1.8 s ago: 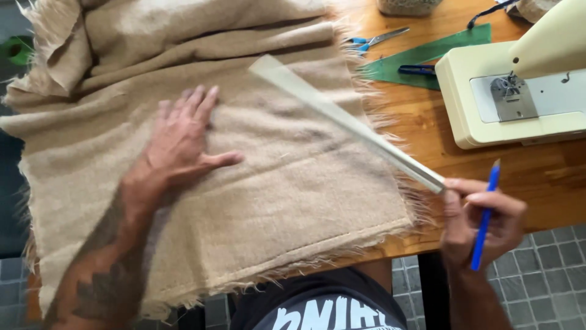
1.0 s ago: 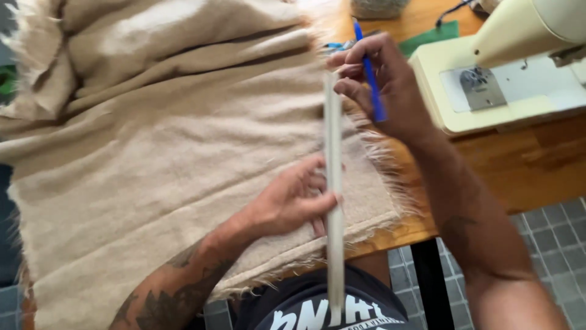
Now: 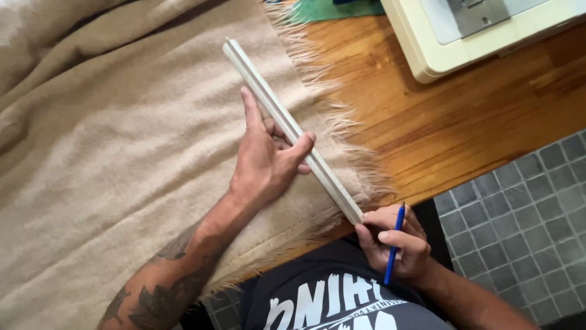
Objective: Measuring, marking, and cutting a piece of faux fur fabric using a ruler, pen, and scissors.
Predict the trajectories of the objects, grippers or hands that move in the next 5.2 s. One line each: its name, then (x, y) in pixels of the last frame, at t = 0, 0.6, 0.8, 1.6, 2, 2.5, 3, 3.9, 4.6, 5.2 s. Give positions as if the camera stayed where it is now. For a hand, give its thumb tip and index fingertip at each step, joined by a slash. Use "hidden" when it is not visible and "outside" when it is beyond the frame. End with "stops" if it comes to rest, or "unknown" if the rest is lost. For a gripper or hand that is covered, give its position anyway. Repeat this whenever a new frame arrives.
white triangular scale ruler: (295, 131) (297, 128) (299, 128) (299, 132) (301, 132) (301, 133) (301, 132) (253, 160) (190, 188) (190, 187)
blue pen: (395, 244) (385, 241) (388, 241) (381, 240) (402, 155) (290, 7) (284, 14) outside (300, 2) (305, 2)
left hand: (312, 135)/(238, 88) (308, 137)/(265, 81) (319, 167)/(292, 102) (311, 157)/(291, 105) (312, 156)/(291, 104) (313, 155)/(292, 102) (314, 154)/(294, 102) (264, 186)/(243, 133) (212, 215)/(180, 173) (210, 216)/(180, 170)
right hand: (361, 230)/(389, 239) (352, 224)/(379, 237) (354, 223)/(379, 235) (349, 225)/(370, 232) (374, 151)/(360, 124) (267, 18)/(269, 23) (262, 25)/(263, 29) (284, 6)/(282, 15) outside/(305, 15) outside/(309, 15)

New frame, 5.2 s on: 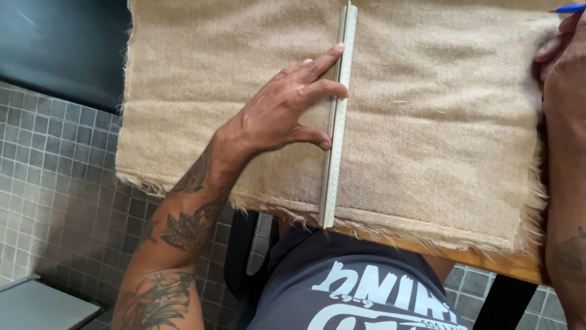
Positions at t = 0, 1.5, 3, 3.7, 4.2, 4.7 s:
white triangular scale ruler: (339, 116) (338, 121) (233, 112) (240, 120) (254, 96) (250, 89)
blue pen: (571, 9) outside (491, 89) (471, 86) (458, 84) (414, 105)
beige faux fur fabric: (330, 78) (330, 78) (343, 90) (345, 78) (345, 69) (331, 71)
left hand: (334, 153)/(344, 95) (333, 150)/(345, 95) (233, 143)/(231, 93) (238, 152)/(247, 101) (253, 125)/(260, 74) (248, 122)/(254, 73)
right hand: outside/(561, 26) outside/(379, 3) (435, 110)/(482, 70) unknown

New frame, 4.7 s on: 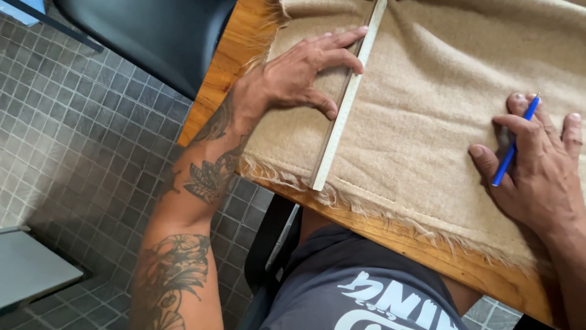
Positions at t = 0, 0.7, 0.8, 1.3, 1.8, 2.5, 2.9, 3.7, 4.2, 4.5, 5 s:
white triangular scale ruler: (350, 92) (311, 89) (312, 90) (314, 94) (314, 104) (312, 99) stops
blue pen: (516, 141) (519, 146) (518, 147) (518, 149) (419, 32) (365, 147) (369, 149) (375, 7) outside stops
beige faux fur fabric: (440, 92) (413, 94) (413, 94) (413, 94) (418, 99) (443, 86) stops
left hand: (338, 123)/(357, 77) (296, 119)/(320, 74) (297, 119)/(320, 75) (299, 126)/(321, 81) (305, 135)/(322, 89) (301, 130)/(318, 84) stops
right hand: (474, 152)/(499, 119) (479, 158)/(503, 126) (479, 157)/(502, 127) (481, 159)/(503, 127) (394, 47)/(403, 23) (339, 163)/(347, 135) (343, 172)/(352, 145) (354, 9)/(346, 3) outside/(358, 9) outside/(353, 9) (354, 5)/(352, 13)

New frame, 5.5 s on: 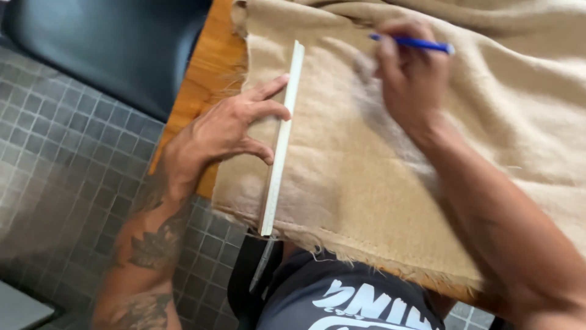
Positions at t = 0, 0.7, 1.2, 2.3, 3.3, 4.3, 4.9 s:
white triangular scale ruler: (282, 138) (335, 163) (350, 165) (357, 155) (357, 159) (359, 154) (265, 115)
blue pen: (412, 42) (422, 163) (422, 161) (423, 160) (432, 60) (416, 59) (542, 163)
left hand: (270, 166)/(283, 122) (314, 180)/(330, 142) (334, 189)/(350, 146) (343, 178)/(357, 133) (344, 182)/(358, 136) (343, 185)/(359, 137) (253, 136)/(251, 86)
right hand: (382, 38)/(378, 38) (393, 176)/(402, 142) (394, 180)/(404, 144) (395, 178)/(405, 144) (405, 58)/(394, 77) (397, 51)/(384, 68) (491, 168)/(518, 161)

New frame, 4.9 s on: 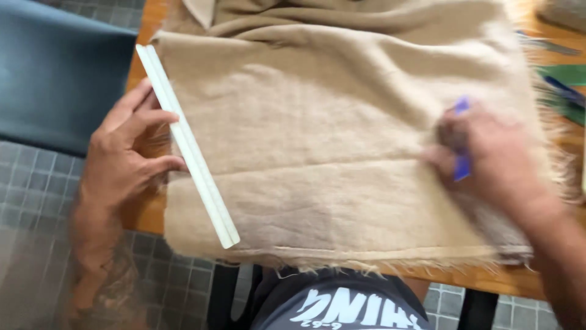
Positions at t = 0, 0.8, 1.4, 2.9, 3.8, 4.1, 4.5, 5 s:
white triangular scale ruler: (188, 147) outside outside outside stops
blue pen: (462, 139) (528, 102) (535, 25) (560, 116) (563, 230) (552, 256) (486, 271) (490, 257)
beige faux fur fabric: (343, 119) (324, 129) (310, 125) (309, 114) (333, 120) stops
green set square: (566, 90) (566, 90) (566, 90) (566, 90) (559, 98) (573, 94) outside (522, 124)
dark blue thread snips: (566, 91) (566, 91) (566, 91) hidden (528, 194) (549, 202) stops
left hand: (188, 166)/(175, 120) (405, 117)/(414, 44) (185, 61)/(148, 49) (371, 282)/(394, 209) (521, 116)/(530, 99) (537, 136)/(546, 97) (574, 52)/(577, 50) unknown
right hand: (422, 152)/(444, 141) (517, 116)/(530, 78) (511, 26)/(536, 19) (521, 111)/(546, 104) (553, 207)/(554, 200) (524, 233)/(532, 230) (450, 272)/(460, 250) (457, 251)/(468, 234)

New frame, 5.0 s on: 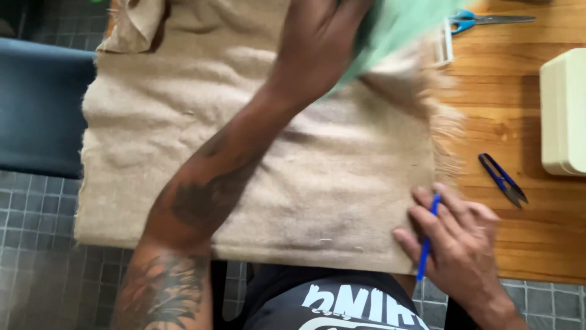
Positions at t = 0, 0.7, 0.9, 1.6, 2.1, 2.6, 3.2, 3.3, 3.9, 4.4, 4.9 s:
blue pen: (428, 237) (430, 234) (433, 237) (429, 230) (431, 227) (421, 218) (390, 128) (456, 126) (474, 195) (468, 198) (470, 203)
green set square: (487, 89) (346, 190) (351, 186) (331, 183) (323, 189) (308, 193) (285, 196) (290, 196) (329, 190) (335, 181) (330, 191)
right hand: (398, 234)/(407, 216) (388, 240)/(406, 222) (389, 245)/(405, 218) (385, 243)/(404, 212) (389, 244)/(408, 214) (381, 215)/(394, 204) (368, 106)/(367, 109) (420, 90)/(429, 102) (439, 178)/(455, 179) (440, 178)/(449, 186) (444, 179)/(449, 185)

